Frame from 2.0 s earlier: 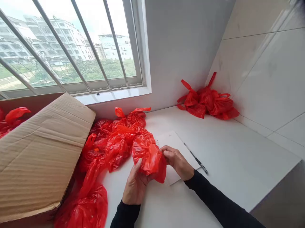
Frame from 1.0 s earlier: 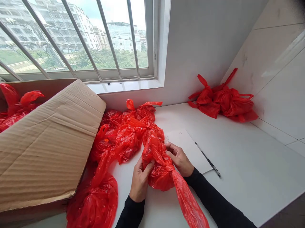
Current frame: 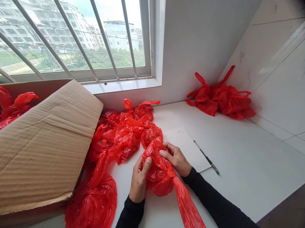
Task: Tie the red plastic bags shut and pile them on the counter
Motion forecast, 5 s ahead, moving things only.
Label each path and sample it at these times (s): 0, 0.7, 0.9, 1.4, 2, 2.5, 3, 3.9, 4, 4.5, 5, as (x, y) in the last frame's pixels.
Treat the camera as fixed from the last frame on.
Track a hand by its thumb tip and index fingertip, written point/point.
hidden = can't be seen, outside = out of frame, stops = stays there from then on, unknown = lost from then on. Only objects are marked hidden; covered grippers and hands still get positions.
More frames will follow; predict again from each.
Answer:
knotted red plastic bag: (159, 168) (158, 169) (158, 168) (152, 166) (152, 165) (154, 165) (159, 166) (151, 162) stops
left hand: (151, 159)/(152, 148) (151, 159)/(152, 150) (150, 159)/(151, 150) (145, 156)/(145, 148) (146, 157)/(146, 148) (154, 162)/(151, 153) (162, 169)/(156, 152) (148, 159)/(150, 159) (148, 159)/(149, 159) (148, 158)/(148, 158) (151, 159)/(150, 157)
right hand: (161, 151)/(157, 150) (161, 151)/(158, 152) (161, 151)/(158, 151) (162, 152)/(155, 146) (159, 155)/(156, 147) (159, 160)/(156, 146) (159, 155)/(163, 152) (159, 157)/(155, 147) (159, 156)/(154, 148) (159, 153)/(155, 156) (159, 153)/(157, 158)

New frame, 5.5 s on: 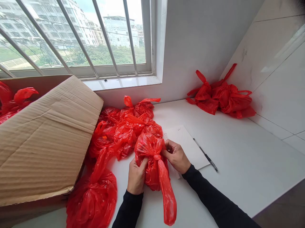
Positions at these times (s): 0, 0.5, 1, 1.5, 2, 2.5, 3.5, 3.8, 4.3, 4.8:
knotted red plastic bag: (152, 159) (152, 161) (152, 162) (152, 164) (152, 164) (153, 165) (158, 156) (159, 157) (160, 157) (154, 159)
left hand: (149, 156)/(149, 156) (149, 155)/(148, 155) (152, 157)/(150, 156) (153, 157)/(154, 154) (156, 161)/(154, 155) (154, 159)/(154, 158) (153, 156)/(151, 145) (154, 158)/(149, 143) (156, 159)/(155, 150) (146, 154)/(141, 143)
right hand: (159, 150)/(160, 151) (158, 152)/(158, 155) (160, 150)/(159, 153) (162, 146)/(158, 150) (161, 149)/(159, 147) (159, 154)/(158, 143) (168, 142)/(168, 136) (168, 142)/(169, 135) (169, 142)/(170, 135) (165, 144)/(165, 136)

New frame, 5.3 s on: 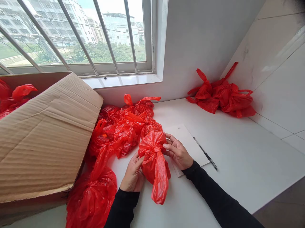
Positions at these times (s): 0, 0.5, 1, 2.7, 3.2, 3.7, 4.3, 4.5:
knotted red plastic bag: (154, 157) (149, 157) (148, 153) (150, 158) (152, 151) (152, 151) (151, 149) (152, 148)
left hand: (151, 156)/(151, 150) (145, 153)/(151, 145) (142, 156)/(143, 153) (147, 153)/(147, 152) (153, 159)/(149, 146) (151, 154)/(149, 145) (155, 157)/(149, 144) (155, 157)/(150, 145)
right hand: (164, 145)/(162, 134) (159, 149)/(155, 139) (160, 147)/(160, 149) (161, 145)/(162, 153) (161, 146)/(158, 142) stops

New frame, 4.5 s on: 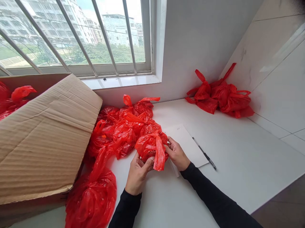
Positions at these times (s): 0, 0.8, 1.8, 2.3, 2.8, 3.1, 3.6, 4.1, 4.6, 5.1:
knotted red plastic bag: (152, 149) (149, 148) (150, 151) (149, 151) (153, 153) (154, 153) (157, 151) (151, 147) (146, 147) (145, 147)
left hand: (154, 158)/(150, 146) (151, 154)/(146, 144) (152, 156)/(151, 150) (145, 152)/(146, 142) (155, 158)/(153, 149) (155, 158)/(154, 149) (156, 156)/(155, 147) (147, 153)/(144, 142) (147, 153)/(145, 143) (144, 150)/(147, 147)
right hand: (161, 144)/(159, 141) (159, 153)/(155, 141) (159, 152)/(156, 140) (157, 154)/(156, 146) (161, 146)/(160, 139) (162, 147)/(161, 137) (172, 138)/(168, 137) (167, 141)/(166, 130) (157, 152)/(156, 145) (155, 159)/(154, 142)

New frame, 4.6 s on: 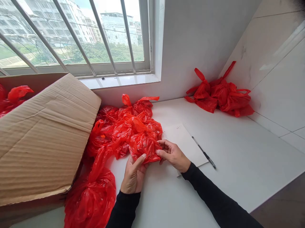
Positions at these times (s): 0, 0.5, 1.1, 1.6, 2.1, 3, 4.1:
left hand: (146, 153)/(144, 143) (143, 149)/(146, 147) (146, 152)/(148, 147) (154, 156)/(151, 149) (151, 153)/(153, 149) (152, 157)/(153, 151) (152, 156)/(147, 150)
right hand: (156, 152)/(155, 145) (154, 159)/(153, 142) (154, 156)/(154, 151) (158, 149)/(157, 142) (158, 151)/(155, 143) (162, 160)/(158, 161) (157, 160)/(153, 151)

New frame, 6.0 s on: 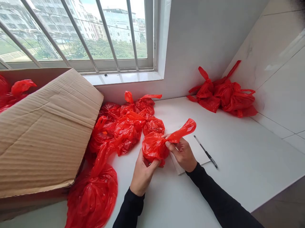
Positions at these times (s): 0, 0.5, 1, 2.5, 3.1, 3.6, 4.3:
knotted red plastic bag: (156, 147) (153, 153) (127, 168) stops
left hand: (161, 157)/(155, 145) (159, 168)/(158, 163) (134, 212)/(126, 188) (144, 178)/(145, 166) (136, 198)/(138, 177) (136, 193)/(135, 172) (139, 210)/(138, 184)
right hand: (167, 144)/(165, 142) (161, 160)/(164, 156) (163, 149)/(159, 146) (155, 152)/(147, 152) (152, 162)/(147, 161) stops

